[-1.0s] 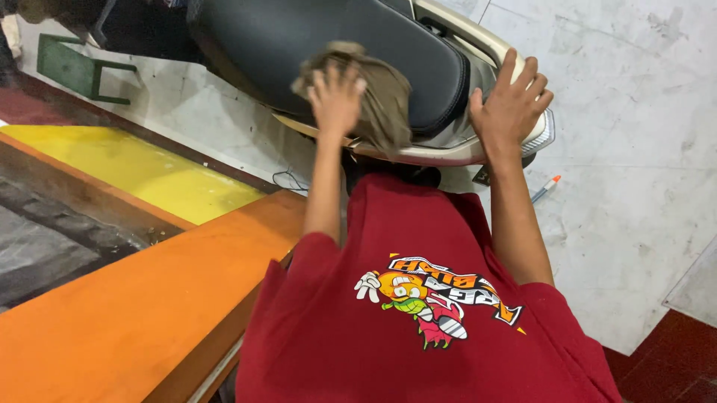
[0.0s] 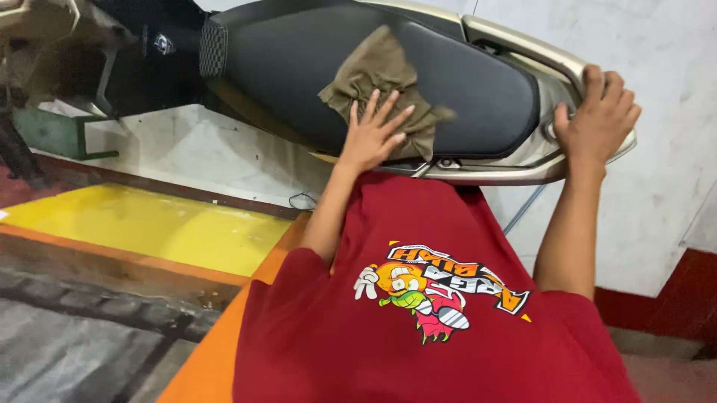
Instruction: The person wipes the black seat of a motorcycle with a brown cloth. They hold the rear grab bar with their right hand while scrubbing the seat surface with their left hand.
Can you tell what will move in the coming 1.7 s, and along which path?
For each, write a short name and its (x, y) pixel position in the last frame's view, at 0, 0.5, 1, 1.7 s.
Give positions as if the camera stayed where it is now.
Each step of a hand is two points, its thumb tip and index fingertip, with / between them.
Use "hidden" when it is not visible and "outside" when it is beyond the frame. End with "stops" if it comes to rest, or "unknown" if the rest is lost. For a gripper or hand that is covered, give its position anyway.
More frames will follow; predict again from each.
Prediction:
brown cloth: (383, 94) (382, 87) (355, 67) (407, 97)
left hand: (400, 132)/(402, 101) (397, 120)/(394, 82) (388, 110)/(378, 67) (397, 127)/(405, 97)
right hand: (566, 116)/(588, 83) (572, 124)/(587, 94) (567, 139)/(586, 114) (572, 137)/(589, 111)

